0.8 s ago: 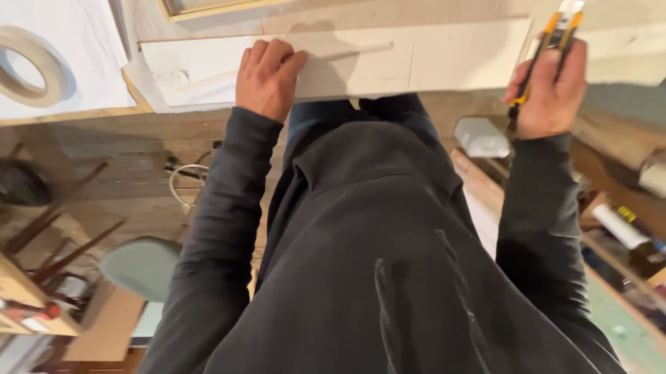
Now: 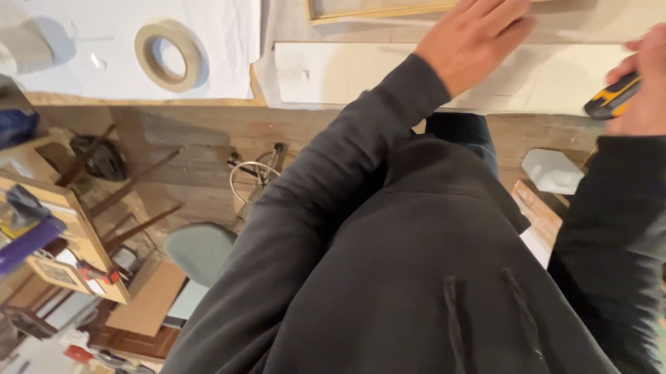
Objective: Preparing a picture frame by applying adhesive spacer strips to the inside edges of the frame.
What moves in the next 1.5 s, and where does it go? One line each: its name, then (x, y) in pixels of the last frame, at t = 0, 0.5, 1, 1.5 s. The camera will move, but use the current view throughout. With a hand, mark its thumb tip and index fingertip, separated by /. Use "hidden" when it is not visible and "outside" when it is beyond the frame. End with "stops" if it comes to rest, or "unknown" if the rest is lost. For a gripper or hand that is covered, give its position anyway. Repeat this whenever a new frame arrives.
yellow and black utility knife: (622, 91) (661, 19) (642, 16) (647, 26)
thin white spacer strip: (483, 9) outside outside hidden
left hand: (507, 41)/(526, 17) outside outside outside
right hand: (649, 52)/(639, 50) outside outside outside

